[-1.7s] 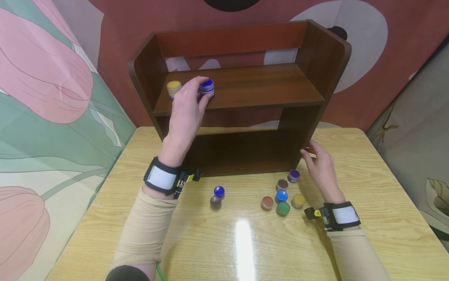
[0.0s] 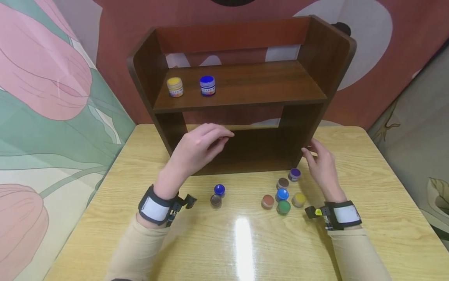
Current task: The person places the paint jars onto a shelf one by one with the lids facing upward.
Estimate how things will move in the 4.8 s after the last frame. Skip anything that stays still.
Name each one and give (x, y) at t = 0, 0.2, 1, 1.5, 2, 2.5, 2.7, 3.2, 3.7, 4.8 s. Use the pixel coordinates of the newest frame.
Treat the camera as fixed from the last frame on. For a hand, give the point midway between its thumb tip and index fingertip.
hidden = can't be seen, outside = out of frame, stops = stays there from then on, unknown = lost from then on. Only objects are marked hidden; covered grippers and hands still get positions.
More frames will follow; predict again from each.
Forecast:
brown paint jar: (216, 201) (216, 201) (216, 201) (212, 194) (208, 187) (208, 179) (208, 177) (208, 176) (210, 177) (210, 181)
left hand: (231, 137) (232, 153) (219, 191) (218, 202) (212, 191) (211, 182) (213, 180) (214, 182) stops

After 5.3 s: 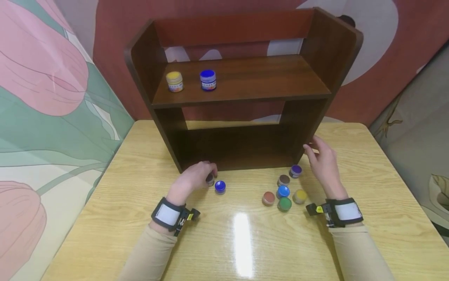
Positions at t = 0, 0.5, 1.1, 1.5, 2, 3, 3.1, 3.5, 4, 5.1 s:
brown paint jar: (210, 180) (209, 178) (209, 171) (212, 166) (218, 160) (229, 147) (229, 145) (233, 140) (239, 131) (249, 105)
left hand: (214, 182) (213, 180) (214, 174) (218, 167) (224, 160) (232, 148) (232, 146) (236, 141) (242, 132) (253, 107)

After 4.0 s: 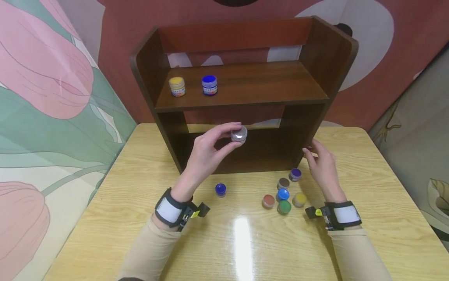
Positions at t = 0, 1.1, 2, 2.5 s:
brown paint jar: (239, 134) (249, 109) (253, 93) (254, 87)
left hand: (242, 135) (252, 111) (257, 94) (259, 88)

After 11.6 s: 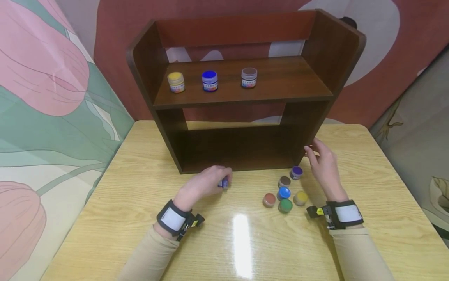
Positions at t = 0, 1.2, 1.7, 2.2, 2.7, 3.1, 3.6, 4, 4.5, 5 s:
dark blue paint jar: (224, 183) (224, 184) (223, 185) (223, 186) (223, 187) (222, 187) (224, 184) (226, 180) (231, 174) (235, 171)
left hand: (228, 186) (229, 189) (228, 190) (228, 191) (228, 192) (227, 191) (229, 189) (234, 181) (236, 177) (239, 172)

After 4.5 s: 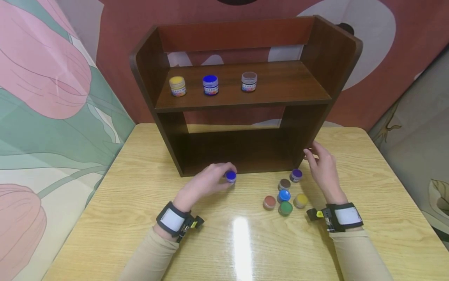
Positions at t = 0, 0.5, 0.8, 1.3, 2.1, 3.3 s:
dark blue paint jar: (231, 176) (235, 173) (235, 173) (235, 174) hidden (237, 163)

